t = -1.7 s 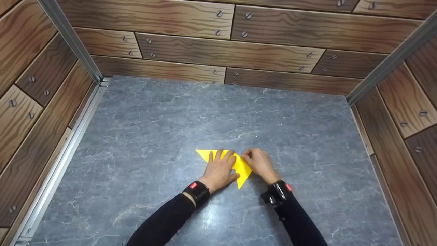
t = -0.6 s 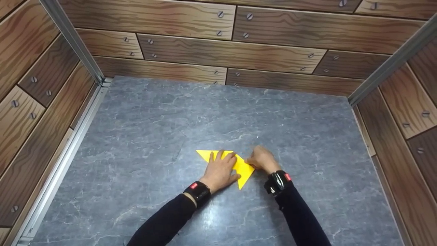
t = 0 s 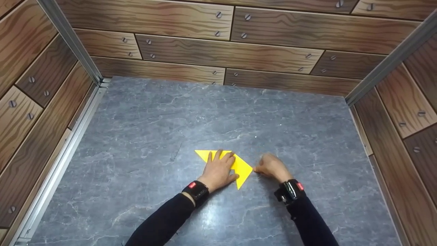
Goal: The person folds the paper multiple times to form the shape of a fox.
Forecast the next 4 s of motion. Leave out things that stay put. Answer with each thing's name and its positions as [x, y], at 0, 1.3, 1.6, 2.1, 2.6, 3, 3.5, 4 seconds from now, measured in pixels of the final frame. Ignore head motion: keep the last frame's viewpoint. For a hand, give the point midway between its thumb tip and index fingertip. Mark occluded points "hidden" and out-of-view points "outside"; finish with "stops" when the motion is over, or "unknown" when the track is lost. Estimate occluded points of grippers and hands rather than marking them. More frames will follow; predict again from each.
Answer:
yellow origami paper: [236, 164] [232, 161] [230, 161] [226, 161] [225, 160] [226, 161] [228, 162] [230, 164]
left hand: [242, 169] [240, 162] [231, 159] [221, 159] [218, 157] [216, 153] [226, 159] [230, 167]
right hand: [264, 173] [251, 167] [252, 167] [243, 164] [239, 163] stops

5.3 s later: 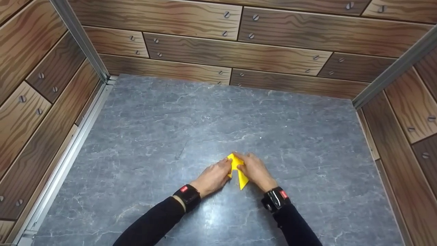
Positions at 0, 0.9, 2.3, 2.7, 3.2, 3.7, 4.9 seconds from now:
left hand: [237, 175] [230, 185] [224, 164] [220, 167] [220, 167] [228, 164] [231, 158]
right hand: [242, 161] [238, 162] [239, 162] [239, 162] [242, 159] [241, 160] [251, 159]

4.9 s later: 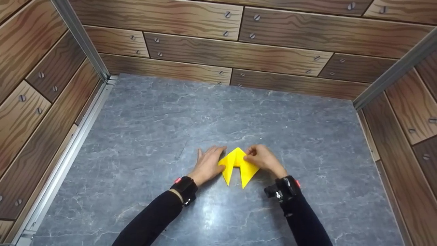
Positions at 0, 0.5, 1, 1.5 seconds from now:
yellow origami paper: [238, 163] [238, 144] [238, 149] [235, 158]
left hand: [232, 159] [234, 147] [232, 150] [228, 159]
right hand: [252, 159] [254, 147] [251, 158] [245, 167]

